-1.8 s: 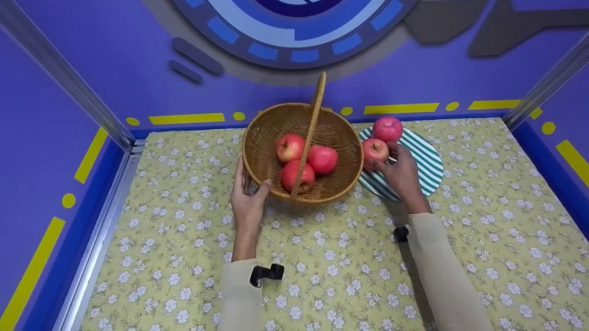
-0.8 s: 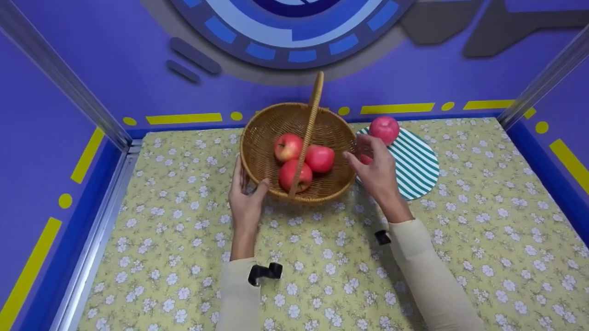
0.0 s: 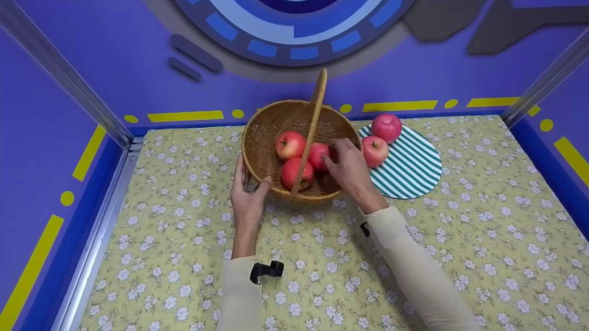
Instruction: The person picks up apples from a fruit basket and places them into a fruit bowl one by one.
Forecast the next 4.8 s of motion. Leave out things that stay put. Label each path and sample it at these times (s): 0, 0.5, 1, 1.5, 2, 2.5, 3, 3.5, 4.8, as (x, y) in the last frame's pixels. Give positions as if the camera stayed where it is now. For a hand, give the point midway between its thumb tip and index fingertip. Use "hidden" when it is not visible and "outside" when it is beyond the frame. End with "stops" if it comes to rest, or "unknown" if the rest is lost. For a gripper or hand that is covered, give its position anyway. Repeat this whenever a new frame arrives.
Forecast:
red apple: (318, 156) (319, 157) (321, 158) (320, 157) (321, 153) (322, 147) (324, 146) (329, 146) (348, 149)
right hand: (330, 152) (328, 156) (328, 162) (325, 166) (326, 158) (326, 151) (329, 149) (336, 150) (354, 152)

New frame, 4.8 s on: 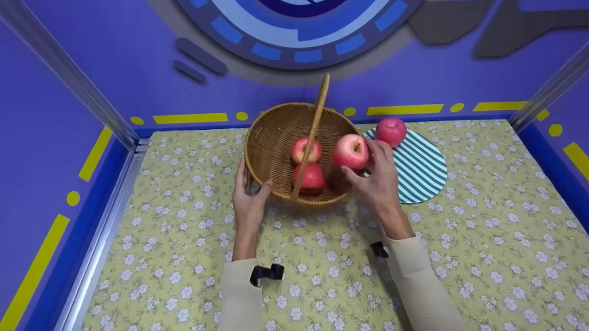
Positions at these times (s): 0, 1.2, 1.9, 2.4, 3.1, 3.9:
red apple: (351, 153) (400, 140) (415, 144) (416, 150) (413, 156) (408, 156)
right hand: (357, 156) (404, 145) (419, 147) (419, 152) (418, 158) (413, 159)

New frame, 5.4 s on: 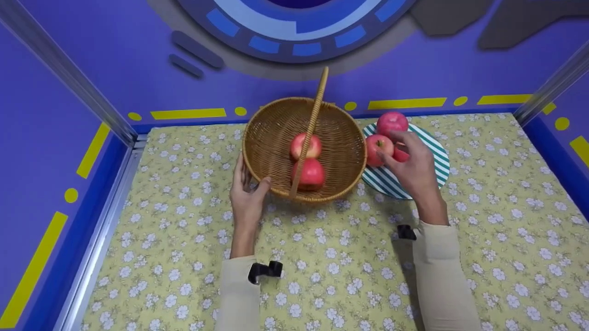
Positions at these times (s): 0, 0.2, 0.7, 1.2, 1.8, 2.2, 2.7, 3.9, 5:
red apple: (309, 174) (309, 174) (309, 174) (309, 174) (309, 174) (309, 174) (309, 173) (309, 175) (321, 170)
right hand: (385, 146) (373, 152) (355, 162) (340, 165) (326, 175) (319, 180) (313, 177) (311, 177) (322, 172)

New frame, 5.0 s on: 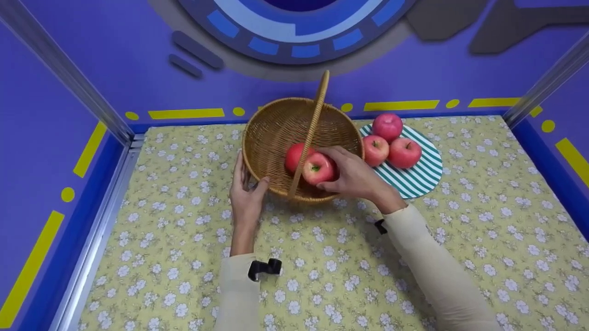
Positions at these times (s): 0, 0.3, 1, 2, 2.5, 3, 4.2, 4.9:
red apple: (318, 169) (325, 163) (344, 151) (374, 141) (390, 137) (403, 135) (437, 136) (442, 140)
right hand: (320, 171) (328, 165) (350, 155) (378, 144) (394, 142) (408, 139) (443, 139) (451, 143)

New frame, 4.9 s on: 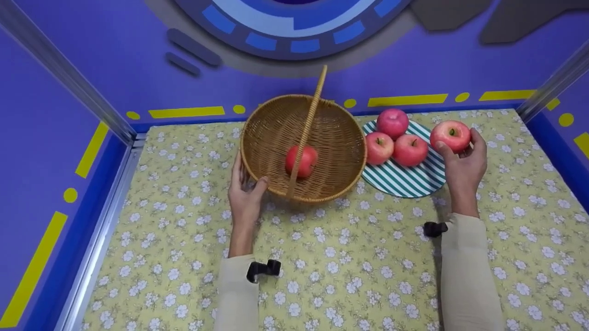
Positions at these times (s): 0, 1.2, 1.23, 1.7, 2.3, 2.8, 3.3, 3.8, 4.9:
red apple: (450, 137) (441, 147) (441, 147) (439, 145) stops
right hand: (459, 140) (452, 146) (452, 146) (451, 151) (451, 150) (461, 144) (457, 138) (438, 134) (405, 136)

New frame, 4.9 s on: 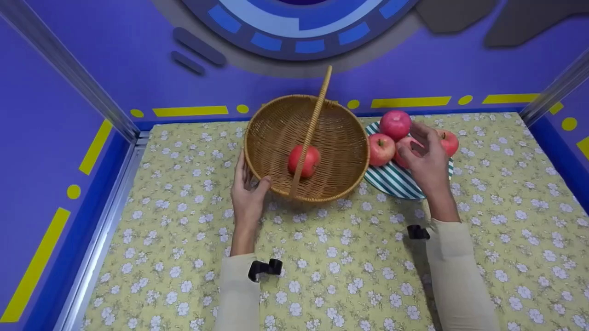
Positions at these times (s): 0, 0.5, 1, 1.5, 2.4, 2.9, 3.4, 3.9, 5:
red apple: (305, 161) (305, 161) (305, 161) (305, 161) (305, 161) (305, 161) (305, 161) (316, 171) (317, 171)
right hand: (408, 137) (392, 141) (375, 146) (360, 147) (333, 157) (322, 164) (316, 167) (314, 166) (318, 170)

